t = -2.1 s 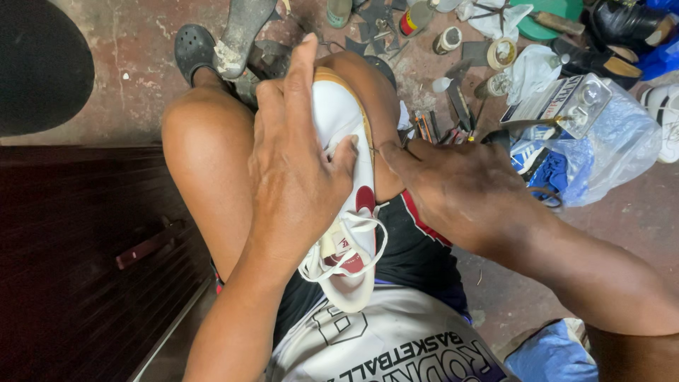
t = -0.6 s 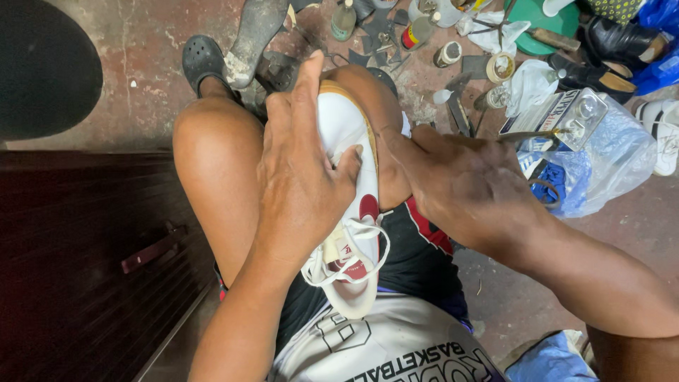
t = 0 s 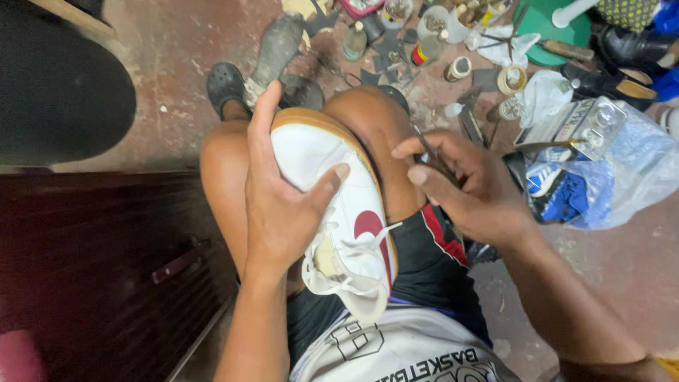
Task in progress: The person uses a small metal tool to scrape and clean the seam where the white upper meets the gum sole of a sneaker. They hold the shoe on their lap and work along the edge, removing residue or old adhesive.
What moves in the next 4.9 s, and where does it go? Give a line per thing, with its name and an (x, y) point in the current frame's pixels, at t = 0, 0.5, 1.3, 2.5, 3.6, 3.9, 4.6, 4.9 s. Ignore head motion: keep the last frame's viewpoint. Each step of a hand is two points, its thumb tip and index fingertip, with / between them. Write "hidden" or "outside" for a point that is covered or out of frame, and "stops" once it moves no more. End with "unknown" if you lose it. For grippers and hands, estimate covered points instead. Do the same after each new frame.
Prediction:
white sneaker with red swoosh and gum sole: (345, 212) (333, 206) (303, 172) (271, 134) (274, 130) stops
small metal scraping blade: (435, 159) (426, 173) (418, 103) (243, 164) (228, 166) (223, 171) (223, 176) (220, 179)
left hand: (341, 176)/(272, 90) (306, 176)/(201, 135) (235, 199)/(186, 179) (222, 179)/(195, 158) (233, 174)/(205, 156) stops
right hand: (412, 174)/(403, 153) (399, 218)/(388, 176) (400, 160)/(371, 90) (275, 176)/(246, 155) (257, 184)/(237, 162) (260, 187)/(235, 165) (254, 199)/(223, 174) (257, 202)/(227, 176)

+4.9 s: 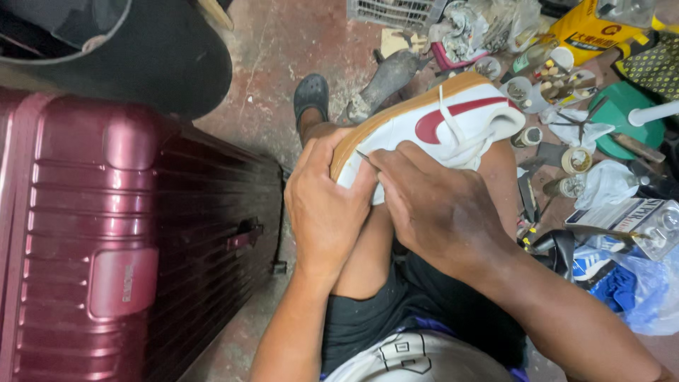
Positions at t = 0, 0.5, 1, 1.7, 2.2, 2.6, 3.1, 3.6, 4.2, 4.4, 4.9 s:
small metal scraping blade: (365, 157) (357, 162) (355, 163) (356, 165) (361, 164) (367, 162) (373, 159) (416, 157) (410, 175) (408, 173) (406, 168)
left hand: (369, 155)/(353, 132) (368, 158)/(350, 132) (366, 160)/(350, 133) (373, 162)/(355, 134) (371, 163)/(354, 133) (373, 168)/(353, 131) (368, 166)/(355, 130) (376, 170)/(353, 121) (365, 168)/(367, 156) (326, 152)/(332, 152) (345, 158)/(330, 116)
right hand: (387, 187)/(375, 156) (381, 187)/(364, 160) (380, 182)/(362, 156) (390, 192)/(365, 164) (394, 180)/(377, 163) (365, 170)/(385, 158) (361, 169)/(388, 154) (395, 167)/(393, 154) (395, 180)/(390, 168) (399, 181)/(388, 166) (394, 176)/(383, 164)

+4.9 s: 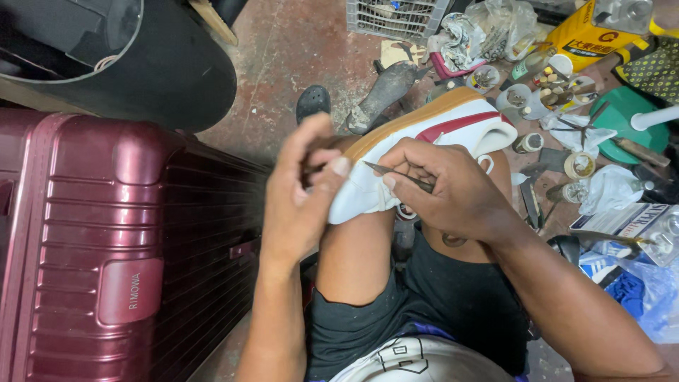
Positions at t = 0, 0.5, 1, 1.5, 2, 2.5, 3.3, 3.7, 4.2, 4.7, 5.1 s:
white sneaker with red swoosh and gum sole: (419, 141) (421, 146) (427, 136) (429, 136) (434, 137) (435, 137) (435, 137) (435, 136) (433, 137) (431, 139) (428, 138)
small metal scraping blade: (401, 177) (431, 164) (398, 153) (392, 155) (390, 154) (389, 155) (388, 158) (398, 154) (378, 163) (377, 168) (367, 168)
left hand: (341, 168)/(325, 127) (375, 151)/(356, 133) (374, 159)/(360, 137) (378, 162)/(364, 140) (381, 163)/(367, 140) (381, 166)/(367, 144) (383, 165)/(368, 142) (384, 168)/(369, 142) (385, 166)/(368, 140) (386, 176)/(367, 141) (380, 171)/(363, 143)
right hand: (390, 185)/(379, 173) (423, 171)/(422, 151) (412, 170)/(405, 150) (405, 170)/(399, 154) (408, 170)/(403, 156) (412, 169)/(403, 154) (407, 175)/(397, 152) (407, 176)/(402, 161) (396, 185)/(387, 169) (403, 182)/(387, 165) (391, 185)/(382, 170)

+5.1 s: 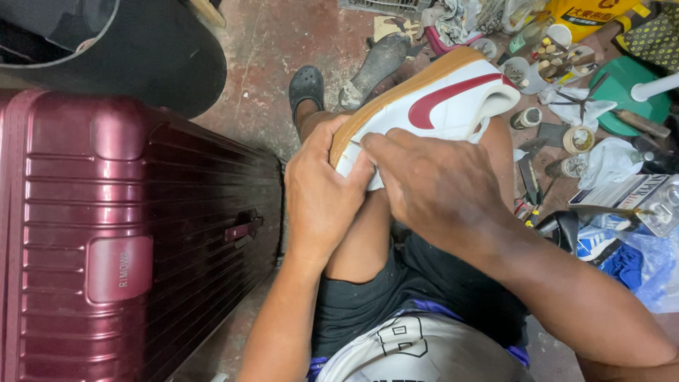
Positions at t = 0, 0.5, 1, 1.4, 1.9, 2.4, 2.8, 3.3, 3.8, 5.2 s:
right hand: (382, 161)/(373, 146) (381, 169)/(367, 150) (387, 166)/(372, 145) (379, 172)/(372, 157) (387, 179)/(371, 156) (391, 166)/(378, 153) (378, 180)/(364, 156) (383, 173)/(373, 156) (382, 170)/(370, 155) (364, 158)/(374, 147)

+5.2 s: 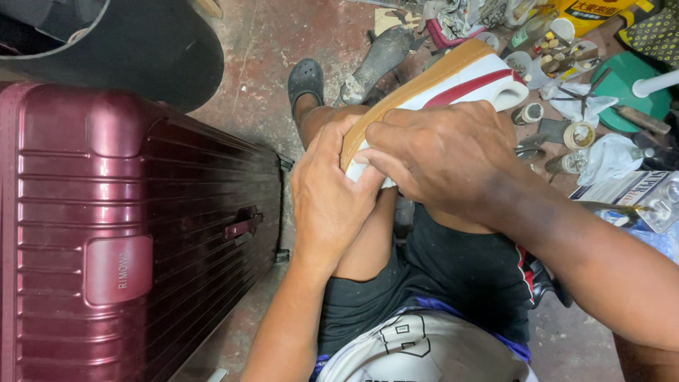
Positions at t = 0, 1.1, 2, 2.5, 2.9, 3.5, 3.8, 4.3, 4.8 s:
white sneaker with red swoosh and gum sole: (431, 104) (429, 106) (426, 117) (425, 123) (447, 107) (418, 122) (412, 129) (409, 132) (420, 125)
small metal scraping blade: hidden (415, 146) (411, 141) (407, 122) (407, 112) (411, 116) (412, 117) (407, 116) (411, 120)
left hand: (378, 153)/(360, 119) (377, 149)/(370, 127) (346, 166)/(337, 160) (338, 141)/(340, 150) (395, 148)/(391, 131) (283, 118)/(316, 125) (285, 125)/(307, 129) (320, 134)/(324, 121) (378, 139)/(369, 121)
right hand: (371, 157)/(380, 145) (392, 153)/(397, 145) (397, 145)/(398, 143) (405, 135)/(408, 141) (408, 127)/(409, 134) (412, 130)/(411, 137) (413, 133)/(412, 138) (406, 132)/(406, 137) (410, 139)/(399, 135)

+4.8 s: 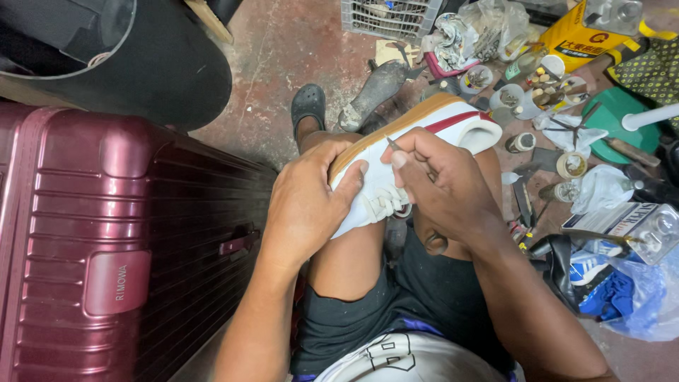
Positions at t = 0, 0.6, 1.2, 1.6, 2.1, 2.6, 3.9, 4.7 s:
white sneaker with red swoosh and gum sole: (403, 154) (414, 146) (419, 145) (419, 143) (420, 144) (420, 143) (422, 146) (415, 141)
small metal scraping blade: (397, 147) (389, 171) (376, 177) (378, 173) (385, 168) (381, 167) (373, 178) (374, 161)
left hand: (364, 165)/(357, 148) (369, 180)/(359, 159) (372, 179)/(362, 156) (372, 180)/(361, 156) (373, 181)/(362, 159) (373, 179)/(360, 155) (374, 178)/(362, 155) (367, 189)/(350, 158)
right hand: (395, 165)/(385, 161) (405, 183)/(398, 168) (397, 184)/(395, 170) (396, 197)/(390, 177) (395, 185)/(389, 173) (397, 188)/(393, 177) (391, 194)/(387, 181) (385, 171)/(390, 167)

